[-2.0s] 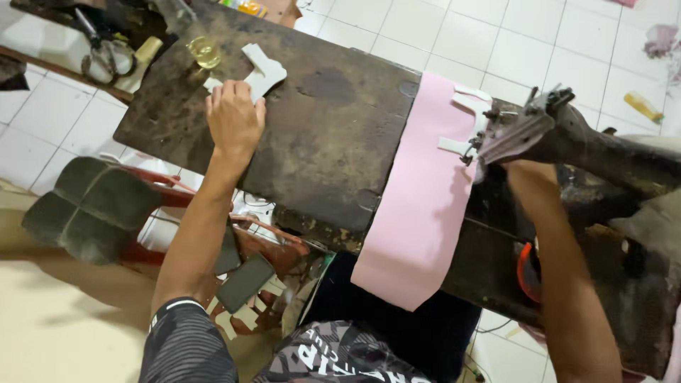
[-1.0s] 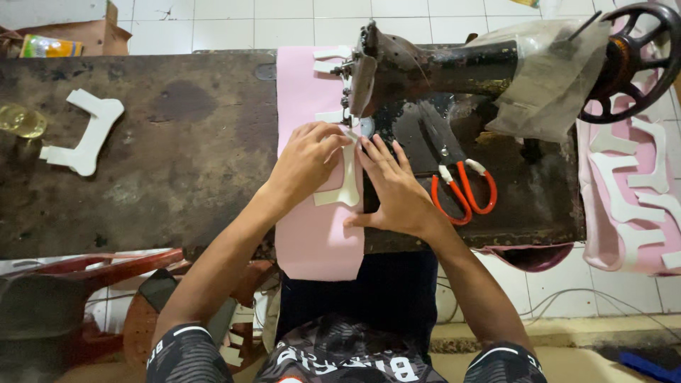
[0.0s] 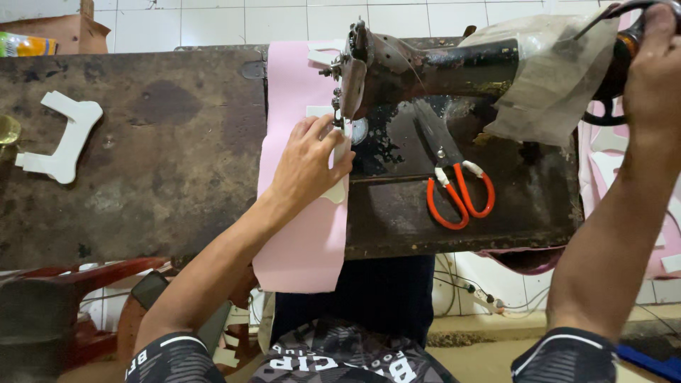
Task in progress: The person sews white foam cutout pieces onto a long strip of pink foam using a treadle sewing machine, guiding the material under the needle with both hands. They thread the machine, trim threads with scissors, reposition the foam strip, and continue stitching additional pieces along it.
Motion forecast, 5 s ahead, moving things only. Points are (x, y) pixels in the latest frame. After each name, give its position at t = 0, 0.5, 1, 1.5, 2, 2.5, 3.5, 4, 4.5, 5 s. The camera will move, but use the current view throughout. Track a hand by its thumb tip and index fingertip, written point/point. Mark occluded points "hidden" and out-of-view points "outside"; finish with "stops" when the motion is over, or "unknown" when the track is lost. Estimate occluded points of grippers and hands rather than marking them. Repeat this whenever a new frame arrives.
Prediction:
long pink foam strip: (305, 176) (298, 172) (235, 156) (236, 151) (249, 159) (299, 169) (321, 168) stops
white U-shaped foam cutout: (339, 170) (338, 167) (311, 146) (313, 143) (319, 153) (337, 163) (354, 166) (353, 161) (354, 153) (355, 149)
black sewing machine handwheel: (636, 62) (657, 55) stops
left hand: (349, 156)/(340, 138) (349, 157)/(343, 137) (319, 151)/(328, 131) (327, 143)/(332, 126) (333, 146)/(334, 131) (347, 150)/(341, 130) (334, 143)/(340, 132) (358, 185)/(360, 159) (359, 181)/(357, 148) (354, 171)/(353, 143)
right hand: (657, 31)/(645, 30) (597, 117)/(657, 104) (373, 35)/(361, 17) (389, 94)/(387, 90) (387, 99)/(385, 97) (387, 102)/(386, 102) (369, 221)/(380, 135) (372, 223)/(379, 137) (373, 153)/(360, 135) (376, 151)/(363, 135)

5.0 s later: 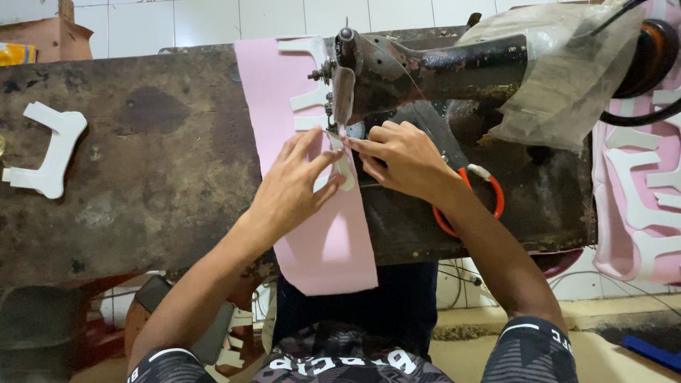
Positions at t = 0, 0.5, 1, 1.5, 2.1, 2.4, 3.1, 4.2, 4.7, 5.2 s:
long pink foam strip: (309, 170) (305, 176) (300, 177) (290, 169) (336, 178) (337, 178) (339, 178) (318, 165) (318, 165) (306, 171)
white U-shaped foam cutout: (340, 159) (335, 144) (330, 121) (329, 108) (314, 107) (315, 108) (315, 108) (332, 88) stops
white U-shaped foam cutout: (60, 153) (60, 153) (60, 153) (60, 153) (60, 153) (60, 153) (60, 153) (53, 149) (115, 150) (331, 190)
left hand: (341, 181)/(339, 152) (332, 163)/(318, 131) (326, 150)/(329, 127) (317, 130)/(327, 121) (325, 149)/(317, 135) (325, 147)/(314, 132) (322, 148)/(317, 137) (99, 146)/(62, 133) (137, 168)/(118, 168) (333, 202)/(325, 184)
right hand: (363, 159)/(349, 144) (362, 160)/(347, 142) (378, 123)/(387, 127) (378, 109)/(376, 98) (374, 110)/(368, 104) (372, 112)/(367, 103) (396, 133)/(390, 120) (555, 148)/(574, 123) (375, 33)/(348, 9) (348, 224)/(365, 146)

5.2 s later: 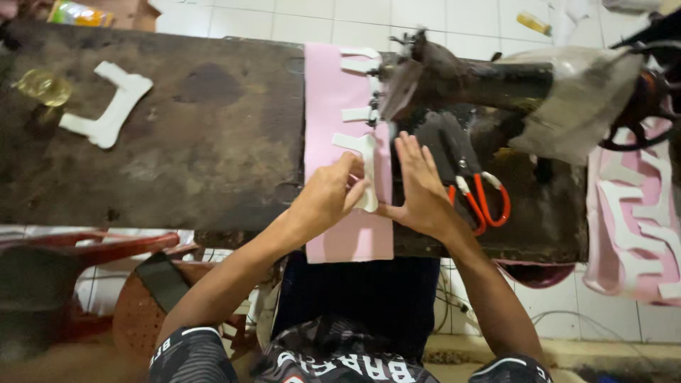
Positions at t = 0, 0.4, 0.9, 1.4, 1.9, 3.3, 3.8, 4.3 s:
long pink foam strip: (343, 154) (347, 158) (351, 155) (346, 155) (345, 158) (339, 157) (316, 143) (307, 112)
white U-shaped foam cutout: (367, 170) (392, 169) (394, 164) (389, 157) (387, 160) (387, 160) (370, 145) (358, 121)
left hand: (366, 183)/(361, 166) (368, 154)/(377, 139) (386, 155)/(379, 139) (388, 151)/(378, 135) (369, 145)/(377, 134) (384, 153)/(376, 136) (365, 153)/(370, 135) (360, 139)/(360, 130)
right hand: (373, 209)/(400, 138) (371, 225)/(393, 149) (373, 221)/(396, 146) (647, 79)/(655, 75) (384, 246)/(369, 231) outside/(667, 103) (580, 127)/(583, 129) (420, 86)/(418, 59)

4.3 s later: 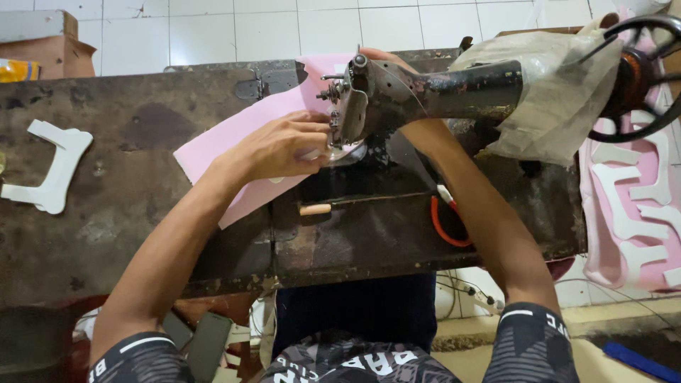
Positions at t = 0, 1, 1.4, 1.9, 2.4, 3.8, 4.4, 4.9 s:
long pink foam strip: (261, 144) (285, 162) (313, 177) (317, 181) (312, 190) (317, 189) (311, 172) (311, 159)
white U-shaped foam cutout: (306, 163) (321, 178) (347, 188) (352, 187) (348, 189) (348, 187) (345, 175) (342, 161)
left hand: (322, 165)/(321, 155) (333, 174)/(328, 158) (347, 184)/(338, 162) (323, 168)/(331, 157) (329, 180)/(334, 167) (353, 208)/(346, 181) (345, 201)/(343, 174) (335, 179)/(327, 149)
right hand: (379, 98)/(373, 67) (381, 127)/(383, 131) (379, 127)/(380, 133) (367, 240)/(385, 209) (365, 279)/(383, 249) (390, 277)/(383, 267) (366, 172)/(353, 157) (368, 174)/(355, 159)

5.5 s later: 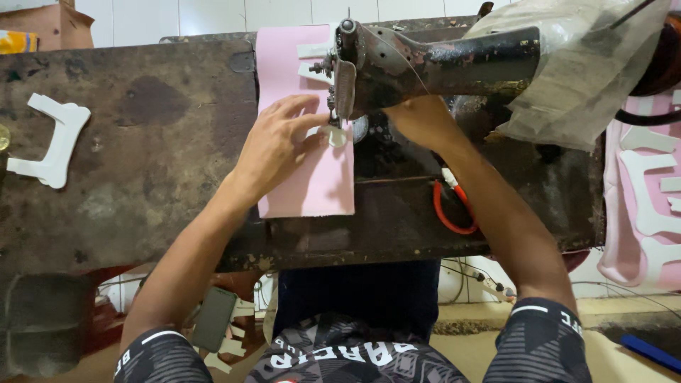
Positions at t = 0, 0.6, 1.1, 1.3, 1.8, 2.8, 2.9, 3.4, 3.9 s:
long pink foam strip: (304, 128) (302, 121) (314, 137) (316, 137) (315, 137) (307, 120) (309, 120) (299, 124) (305, 128)
white U-shaped foam cutout: (334, 114) (332, 101) (315, 103) (314, 104) (317, 106) (327, 89) (326, 88) (324, 120) (324, 120)
left hand: (321, 142)/(328, 118) (314, 124)/(326, 112) (328, 146)/(318, 130) (328, 145)/(318, 130) (322, 151)/(320, 137) (310, 127)/(289, 97) (312, 122)/(290, 91) (268, 93)/(241, 71) (262, 78)/(251, 82)
right hand: (386, 107)/(395, 114) (382, 104)/(376, 102) (377, 98)/(370, 95) (376, 101)/(370, 98) (382, 126)/(388, 113) outside (660, 128)/(647, 136) (354, 192)/(363, 188) (358, 189)/(363, 182)

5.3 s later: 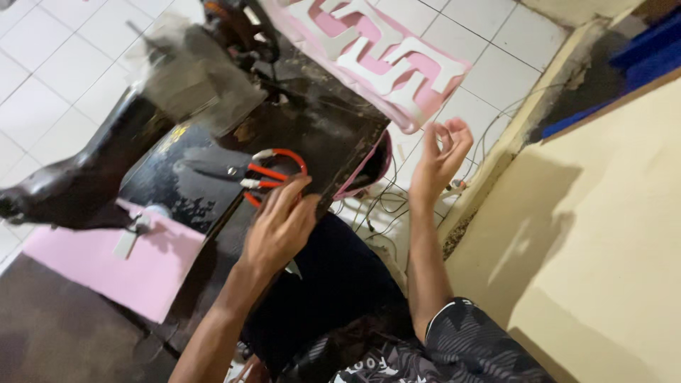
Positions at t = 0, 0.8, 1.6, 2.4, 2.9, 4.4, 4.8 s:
cream thread spool: hidden hidden hidden hidden hidden (382, 165) (405, 151)
left hand: (310, 208)/(313, 196) (376, 181)/(366, 158) (362, 174)/(371, 149) (371, 212)/(366, 195) (346, 193)/(350, 183) (364, 202)/(359, 188) (360, 198)/(354, 183)
right hand: (431, 122)/(452, 119) (404, 130)/(428, 105) (388, 151)/(441, 102) (376, 178)/(365, 171) (372, 178)/(371, 178) (391, 154)/(384, 156) (412, 152)/(409, 141)

